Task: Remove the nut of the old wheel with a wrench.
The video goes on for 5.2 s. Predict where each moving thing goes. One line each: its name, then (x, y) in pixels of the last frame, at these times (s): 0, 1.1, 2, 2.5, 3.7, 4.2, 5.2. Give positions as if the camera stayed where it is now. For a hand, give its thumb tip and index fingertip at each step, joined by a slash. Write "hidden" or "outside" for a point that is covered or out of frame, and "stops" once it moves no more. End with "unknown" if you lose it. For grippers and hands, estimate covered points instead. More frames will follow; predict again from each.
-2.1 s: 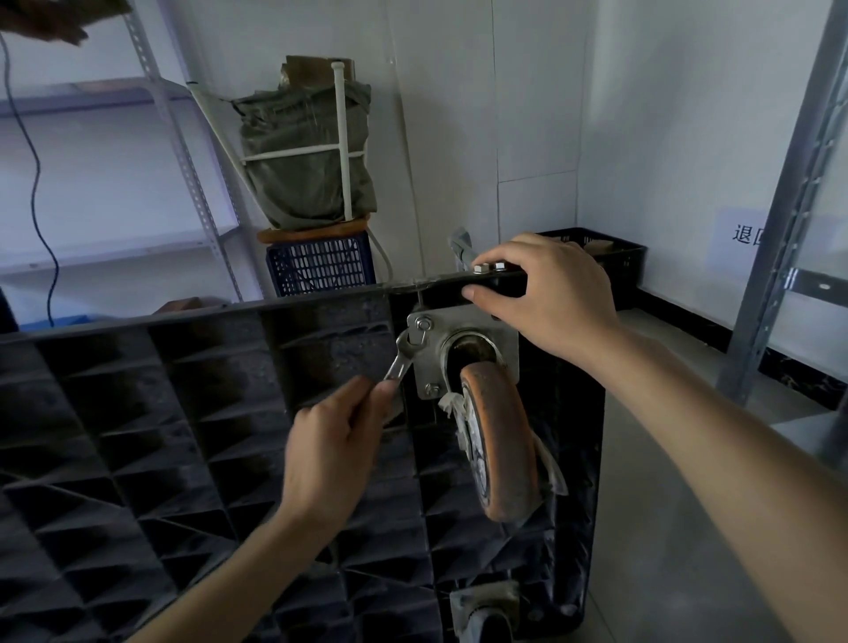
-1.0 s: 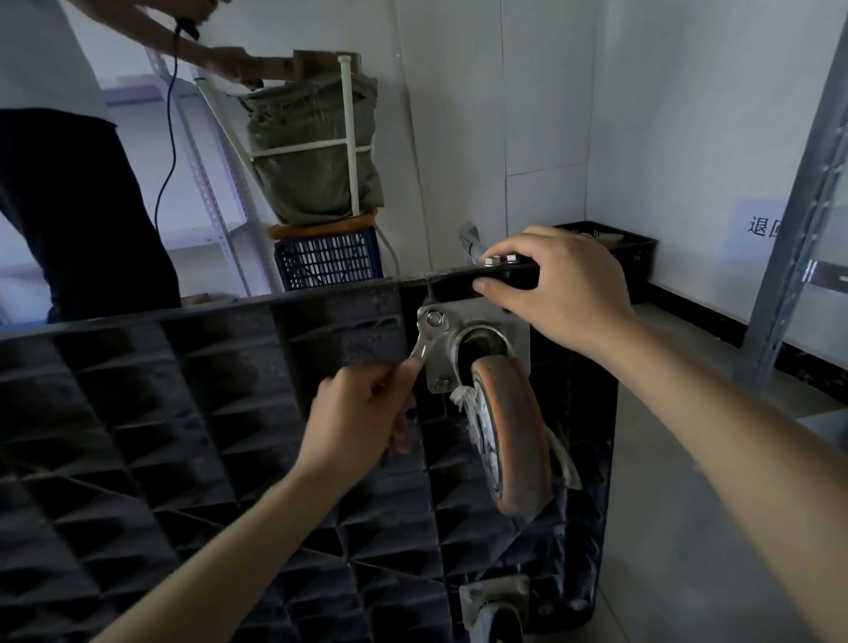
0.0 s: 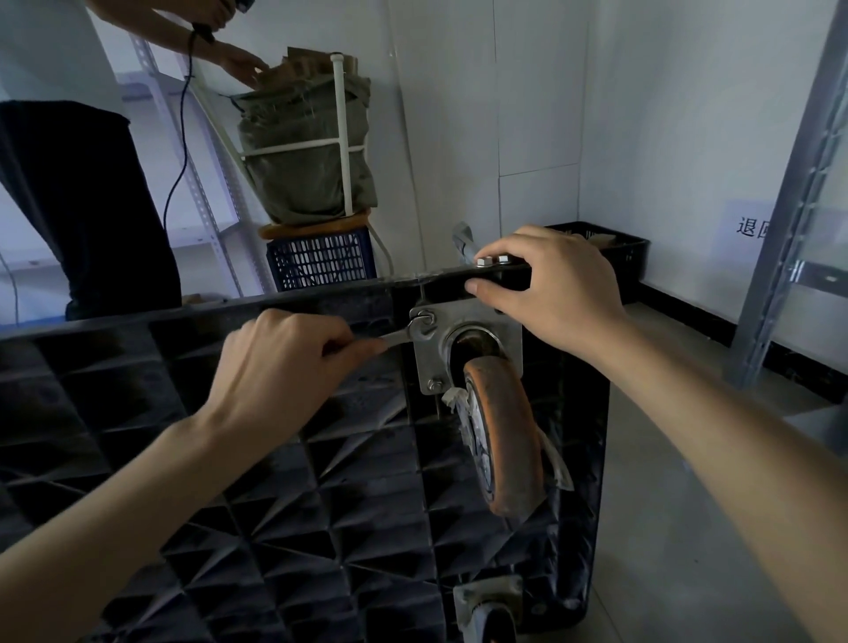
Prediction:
silver open-end wrench: (380, 343) (398, 365) (372, 326) (387, 287) (377, 306) (415, 383) (355, 214)
left hand: (378, 338)/(341, 364) (399, 362)/(384, 420) (385, 321)/(339, 336) (423, 292)/(350, 266) (401, 305)/(334, 300) (417, 369)/(422, 433) (375, 195)/(330, 236)
right hand: (468, 277)/(476, 260) (467, 276)/(476, 257) (468, 277)/(477, 258) (471, 275)/(478, 256) (471, 275)/(481, 255) (468, 275)/(476, 258) (426, 338)/(427, 312)

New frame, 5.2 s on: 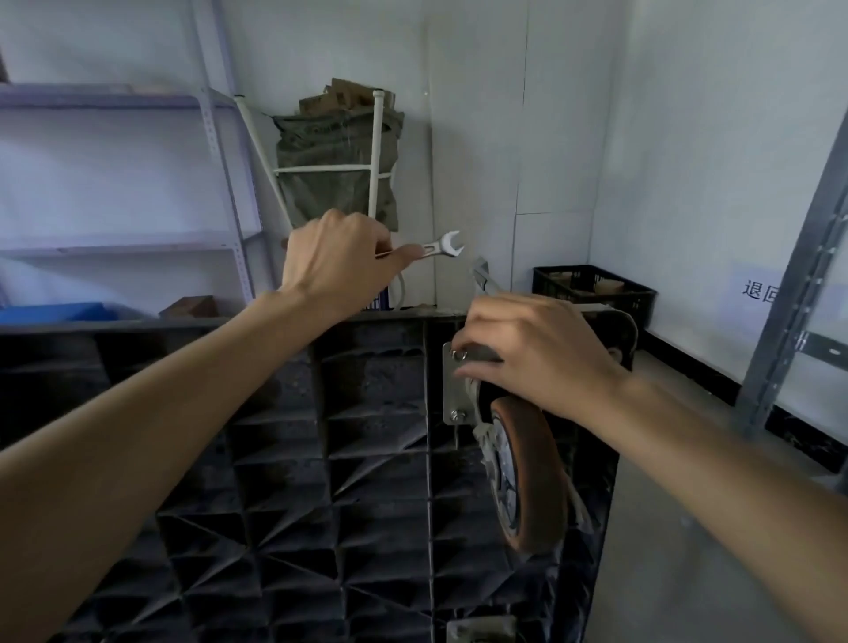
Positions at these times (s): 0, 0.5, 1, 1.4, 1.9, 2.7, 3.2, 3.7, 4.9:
silver open-end wrench: (404, 252) (396, 276) (397, 279) (397, 282) (397, 282) (398, 281) (397, 282) (397, 281) (384, 292)
small steel hex nut: (460, 354) (459, 354) (461, 355) (459, 355) (459, 356) (460, 356) (459, 357) (492, 304) (516, 307)
left hand: (425, 237)/(378, 268) (414, 264)/(375, 298) (412, 264)/(374, 298) (412, 266)/(375, 299) (413, 265)/(375, 298) (413, 267)/(378, 299) (414, 267)/(378, 299) (412, 267)/(377, 297) (389, 283)/(363, 320)
right hand: (458, 372)/(461, 348) (465, 363)/(457, 351) (466, 367)/(455, 354) (461, 374)/(454, 344) (463, 364)/(448, 362) (460, 370)/(456, 349) (462, 366)/(451, 358) (492, 320)/(484, 301) (506, 331)/(508, 286)

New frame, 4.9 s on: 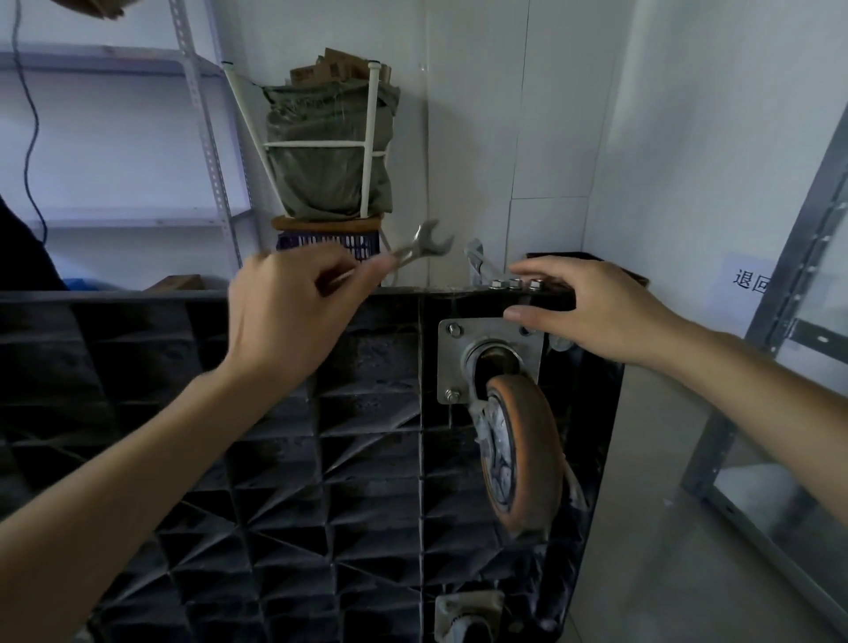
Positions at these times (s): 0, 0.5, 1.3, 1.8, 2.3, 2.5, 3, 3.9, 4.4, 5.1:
silver open-end wrench: (380, 264) (389, 419) (402, 392) (404, 390) (453, 450) (433, 449) (408, 444) (437, 448) (402, 446) (398, 408)
left hand: (386, 254)/(358, 293) (401, 412)/(362, 422) (422, 388)/(368, 384) (417, 387)/(365, 391) (455, 442)/(460, 503) (435, 445)/(437, 499) (412, 447)/(403, 448) (436, 445)/(425, 487) (400, 446)/(382, 478) (399, 408)/(365, 421)

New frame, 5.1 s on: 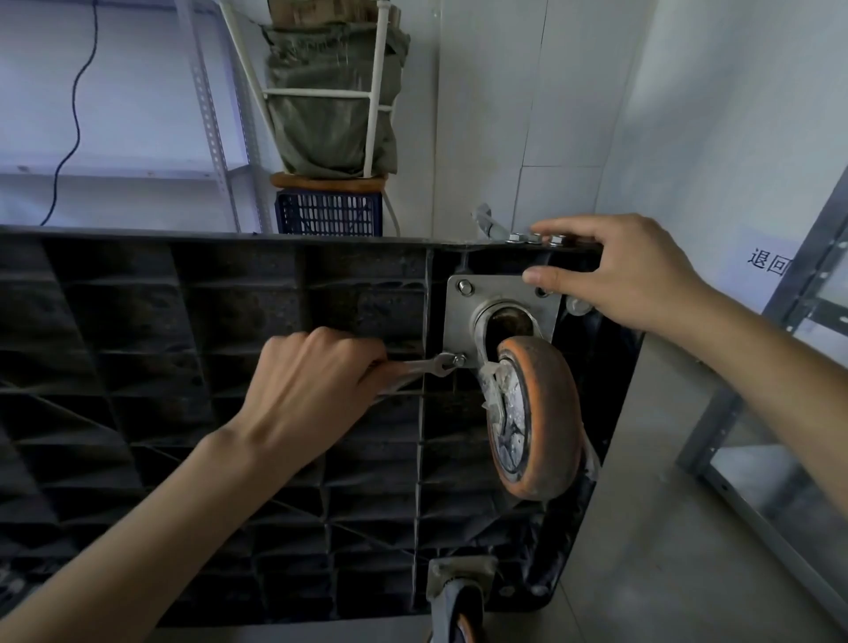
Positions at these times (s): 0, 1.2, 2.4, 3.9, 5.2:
silver open-end wrench: (400, 369) (420, 419) (409, 344) (407, 363) (408, 361)
left hand: (401, 369)/(364, 381) (424, 415)/(406, 446) (443, 329)/(391, 317) (423, 358)/(378, 363) (431, 353)/(378, 355)

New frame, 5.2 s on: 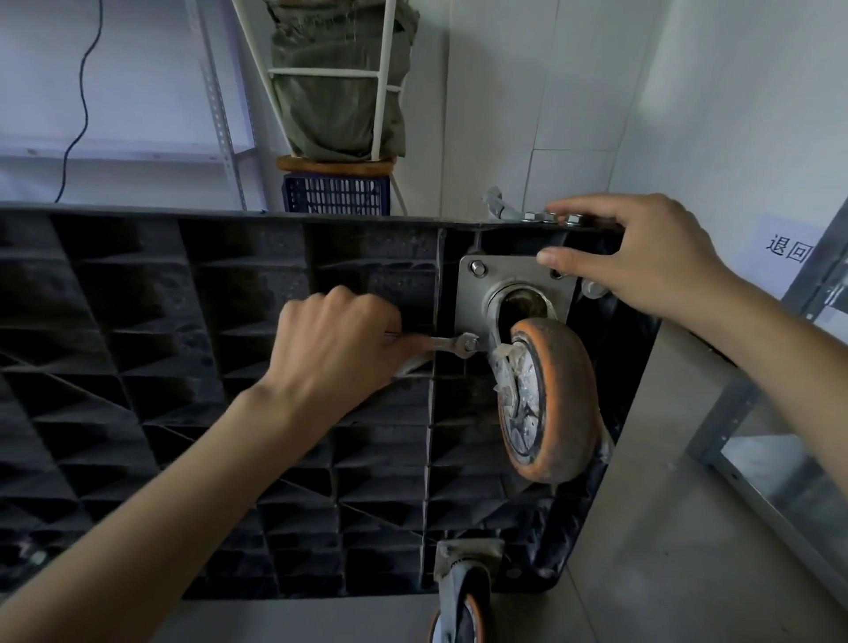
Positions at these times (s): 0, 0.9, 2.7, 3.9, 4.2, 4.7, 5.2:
silver open-end wrench: (420, 343) (423, 376) (437, 322) (426, 360) (429, 340) (429, 340) (443, 400)
left hand: (443, 335)/(390, 337) (436, 370)/(391, 402) (457, 318)/(398, 286) (436, 357)/(385, 378) (455, 329)/(394, 312) (450, 331)/(389, 325) (458, 385)/(457, 449)

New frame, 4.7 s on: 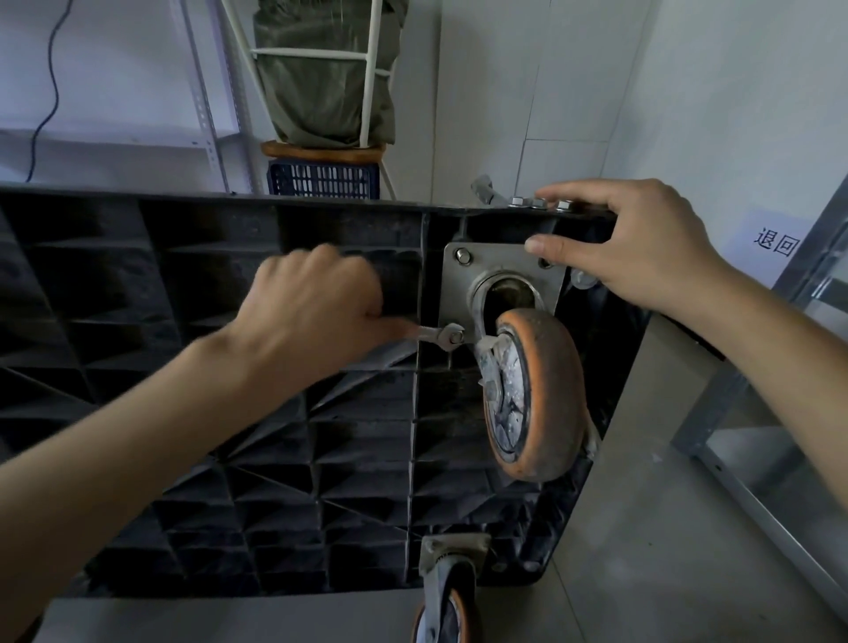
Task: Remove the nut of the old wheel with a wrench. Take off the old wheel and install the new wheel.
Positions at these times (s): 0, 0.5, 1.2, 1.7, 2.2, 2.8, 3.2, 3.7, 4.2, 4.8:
silver open-end wrench: (404, 330) (413, 397) (429, 548) outside outside outside outside hidden hidden hidden
left hand: (433, 321)/(369, 315) (441, 379)/(440, 445) (421, 471)/(400, 513) outside outside outside (413, 415)/(414, 394) (455, 341)/(457, 297) (450, 339)/(448, 326) (455, 348)/(440, 328)
right hand: (525, 236)/(535, 186) (523, 235)/(534, 186) (550, 239)/(565, 156) (616, 618)/(607, 554) outside outside (618, 430)/(626, 364) (553, 250)/(598, 150) (540, 269)/(580, 182) (537, 269)/(578, 184)

